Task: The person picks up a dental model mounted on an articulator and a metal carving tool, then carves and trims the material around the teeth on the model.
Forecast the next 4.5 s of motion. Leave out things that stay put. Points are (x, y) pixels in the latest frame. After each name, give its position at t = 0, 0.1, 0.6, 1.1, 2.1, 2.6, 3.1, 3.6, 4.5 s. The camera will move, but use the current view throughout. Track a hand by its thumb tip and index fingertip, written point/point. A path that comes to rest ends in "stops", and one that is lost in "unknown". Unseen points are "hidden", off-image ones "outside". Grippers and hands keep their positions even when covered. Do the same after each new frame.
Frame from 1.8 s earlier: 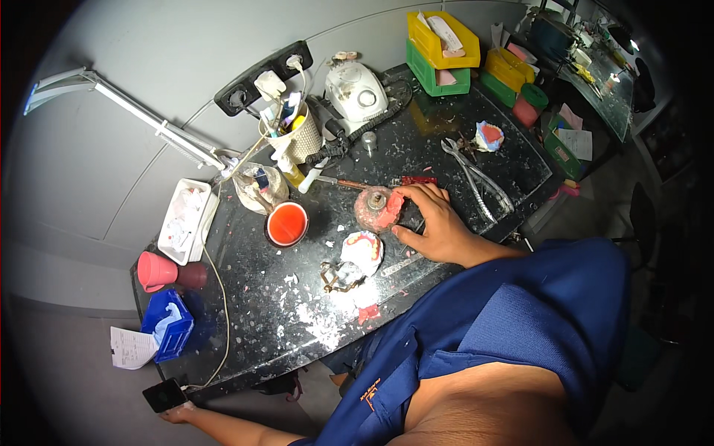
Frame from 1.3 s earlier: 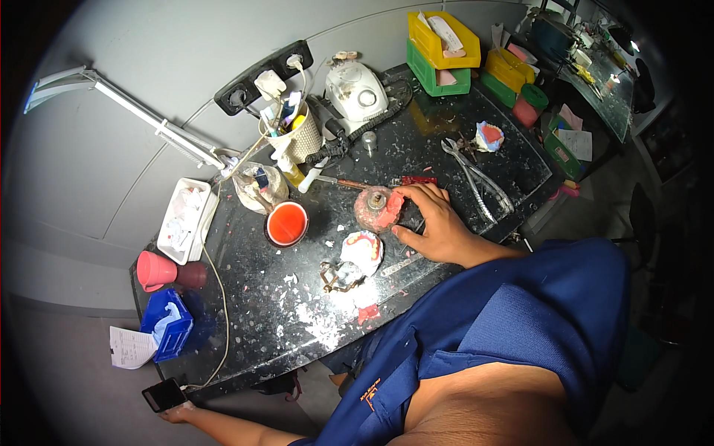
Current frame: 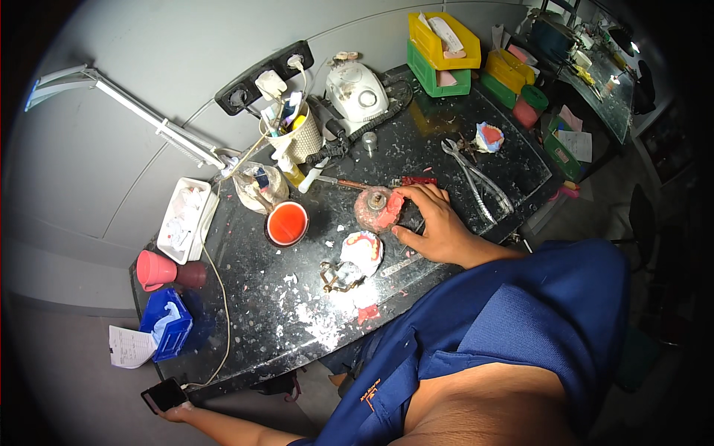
black smartphone: (163, 396) (163, 396) (163, 396) (164, 395) (163, 396) (164, 394) (164, 392) (160, 383) (162, 379)
left hand: (153, 407)/(151, 393) (154, 407)/(152, 394) (156, 412)/(151, 395) (156, 411)/(151, 396) (159, 413)/(156, 400) (159, 415)/(155, 398) (154, 407)/(153, 394) (165, 384)/(162, 382) (153, 394)/(153, 386)

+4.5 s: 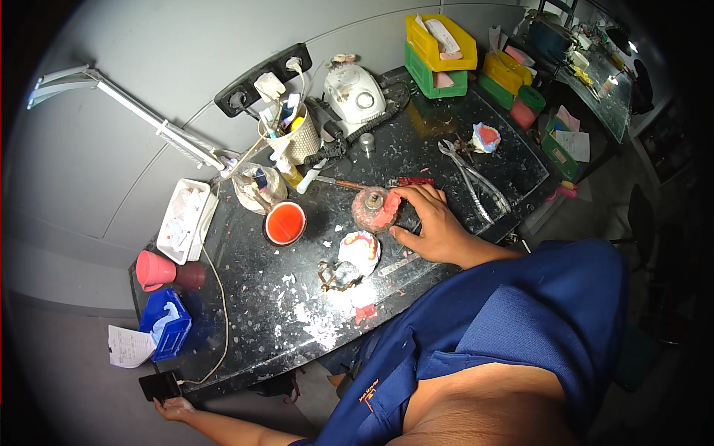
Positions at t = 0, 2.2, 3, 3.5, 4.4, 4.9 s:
left hand: (152, 401)/(152, 393) (157, 387)/(152, 390) (153, 397)/(149, 396) (155, 402)/(148, 399) stops

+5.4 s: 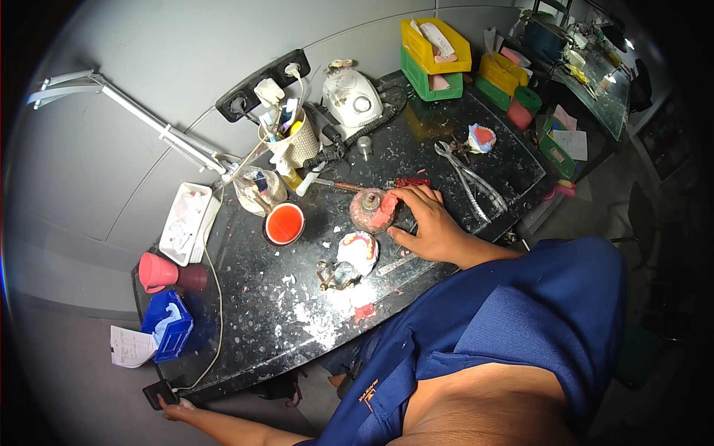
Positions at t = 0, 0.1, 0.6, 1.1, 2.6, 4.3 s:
left hand: (156, 391)/(159, 404) (155, 395)/(156, 394) (154, 407)/(153, 399) (163, 427)/(158, 415) (152, 412)/(147, 396) (159, 419)/(151, 395)

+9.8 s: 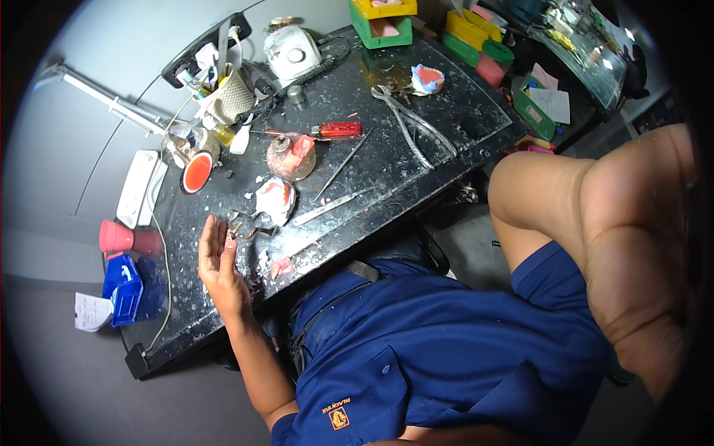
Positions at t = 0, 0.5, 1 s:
right hand: (289, 80)/(195, 24) (187, 147)/(61, 135) (161, 289)/(24, 295)

